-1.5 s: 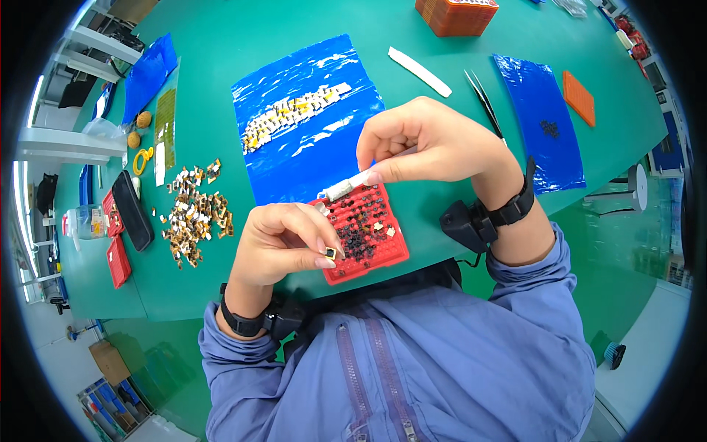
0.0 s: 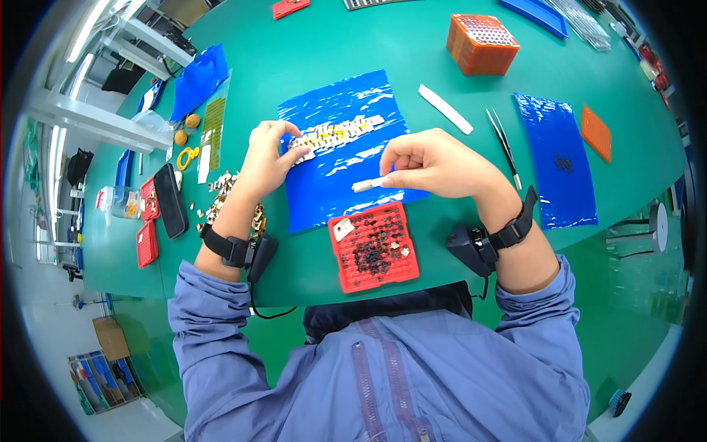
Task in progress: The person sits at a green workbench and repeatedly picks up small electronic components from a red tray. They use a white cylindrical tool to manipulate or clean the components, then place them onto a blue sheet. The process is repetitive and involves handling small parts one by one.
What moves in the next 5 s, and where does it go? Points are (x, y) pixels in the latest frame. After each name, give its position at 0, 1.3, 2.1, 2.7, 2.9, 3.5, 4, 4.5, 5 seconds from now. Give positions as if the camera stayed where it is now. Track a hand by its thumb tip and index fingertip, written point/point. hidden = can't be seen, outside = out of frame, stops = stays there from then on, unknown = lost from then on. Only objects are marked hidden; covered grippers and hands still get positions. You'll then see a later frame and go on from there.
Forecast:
white cylindrical tool: (378, 182) (380, 185) (360, 211) (372, 212) (370, 217) (371, 219) (372, 221) (390, 211) (380, 197)
small gold flex component: hidden hidden (330, 221) (337, 230) (338, 230) (339, 231) (341, 234) (347, 227) (299, 146)
left hand: (303, 149)/(296, 136) (250, 190)/(247, 188) (322, 226)/(324, 221) (327, 226)/(323, 220) (328, 226)/(324, 221) (328, 228)/(327, 224) (333, 230)/(329, 228) (338, 222)/(335, 221) (299, 149)/(292, 146)
right hand: (386, 185)/(390, 178) (390, 185)/(393, 179) (373, 214)/(371, 211) (371, 214)/(376, 206) (376, 220)/(382, 216) (379, 214)/(380, 212) (379, 218)/(379, 209) (394, 216)/(396, 203) (386, 200)/(394, 189)

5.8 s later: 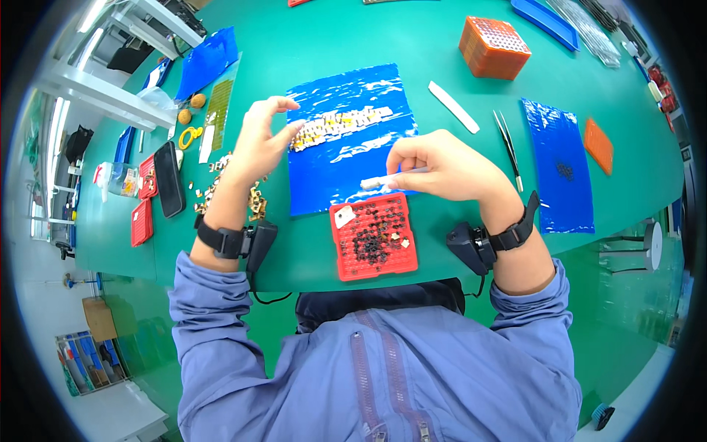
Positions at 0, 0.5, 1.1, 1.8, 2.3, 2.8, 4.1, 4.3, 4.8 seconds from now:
white cylindrical tool: (386, 180) (389, 179) (371, 182) (374, 191) (380, 193) (376, 195) (383, 151) (383, 140) (385, 142)
small gold flex component: hidden hidden (330, 183) (343, 201) (342, 203) (344, 205) (324, 189) (324, 157) (327, 134)
left hand: (301, 128)/(295, 112) (264, 179)/(260, 174) (322, 177)/(326, 174) (334, 192)/(331, 190) (333, 195)/(331, 192) (334, 198)/(333, 197) (318, 184)/(317, 177) (320, 157)/(317, 154) (322, 137)/(317, 133)
right hand: (391, 185)/(400, 176) (395, 184)/(399, 175) (383, 185)/(381, 185) (380, 194)/(381, 190) (385, 202)/(385, 191) (385, 196)/(387, 190) (392, 159)/(392, 154) (388, 148)/(391, 144) (387, 148)/(392, 144)

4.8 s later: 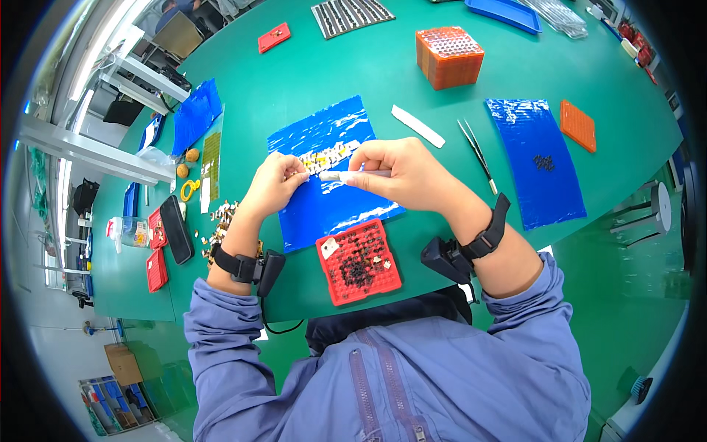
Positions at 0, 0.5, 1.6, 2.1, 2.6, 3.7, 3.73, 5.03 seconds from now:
white cylindrical tool: (349, 176) (354, 173) (355, 176) (342, 212) (343, 216) (355, 228) (352, 231) (362, 231)
small gold flex component: (308, 173) (285, 172) hidden hidden hidden hidden hidden hidden
small gold flex component: hidden hidden (256, 203) (314, 218) (315, 223) (322, 243) (322, 244) (333, 250)
left hand: (304, 177)/(299, 174) (287, 172)/(281, 161) (255, 208)/(248, 206) (306, 221)/(303, 213) (307, 221)/(306, 219) (317, 245)/(314, 237) (317, 244)/(314, 237) (325, 249)/(320, 243)
right hand: (351, 181)/(357, 176) (355, 179)/(362, 174) (356, 184)/(365, 178) (353, 217)/(351, 210) (351, 212)/(351, 216) (358, 226)/(362, 226) (358, 226)/(362, 226) (367, 238)/(368, 229)

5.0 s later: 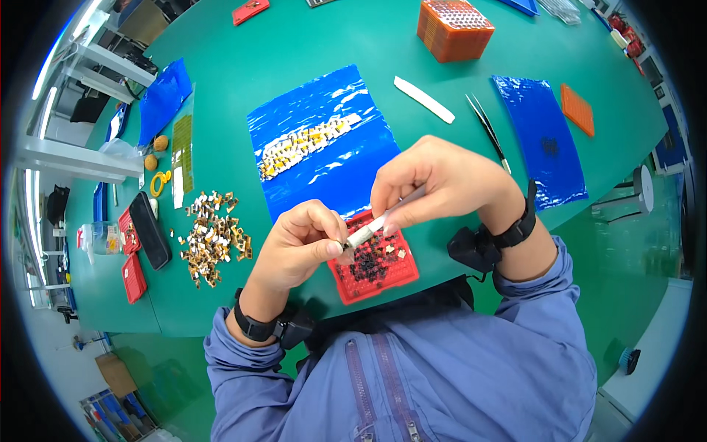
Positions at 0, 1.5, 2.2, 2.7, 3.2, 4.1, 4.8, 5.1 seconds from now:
white cylindrical tool: (380, 221) (361, 154) (360, 157) (364, 165) (365, 177) (376, 206) (389, 212) (393, 215)
small gold flex component: (346, 245) (287, 152) hidden hidden hidden hidden hidden hidden
small gold flex component: hidden hidden hidden (228, 195) (227, 196) (342, 220) (350, 227) (354, 233)
left hand: (336, 245)/(329, 238) (302, 154)/(294, 147) (232, 206)/(226, 197) (224, 189)/(219, 190) (228, 200)/(225, 192) (336, 220)/(336, 217) (343, 232)/(345, 228) (345, 235)/(346, 231)
right hand: (389, 229)/(385, 217) (366, 160)/(371, 153) (368, 165)/(372, 161) (370, 170)/(373, 163) (371, 183)/(374, 174) (383, 208)/(380, 206) (391, 207)/(389, 213) (395, 212)/(388, 212)

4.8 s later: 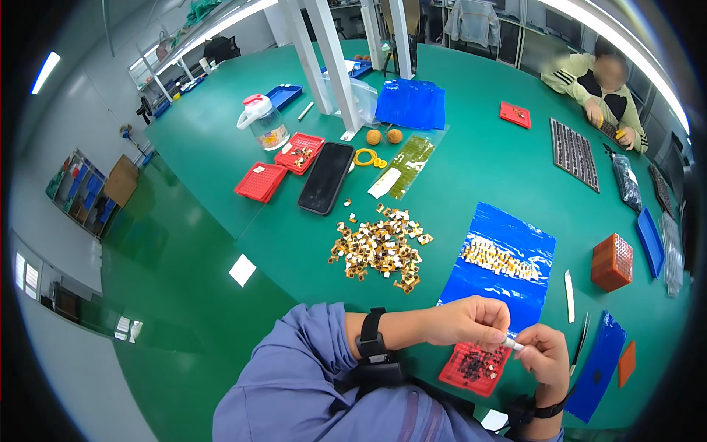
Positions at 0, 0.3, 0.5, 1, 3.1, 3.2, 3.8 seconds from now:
white cylindrical tool: (517, 347) (519, 350) (521, 352) (523, 356) (519, 330) stops
small gold flex component: (505, 339) (504, 344) (505, 348) (504, 354) (483, 361) stops
left hand: (501, 339)/(498, 337) (501, 342)/(498, 339) (502, 346)/(500, 343) (501, 355)/(500, 350) (472, 362)/(480, 358) (472, 362)/(480, 358) (471, 366)/(480, 366)
right hand: (521, 345)/(516, 347) (521, 350)/(518, 347) (522, 355)/(519, 350) (523, 353)/(521, 353) (518, 337)/(525, 333) stops

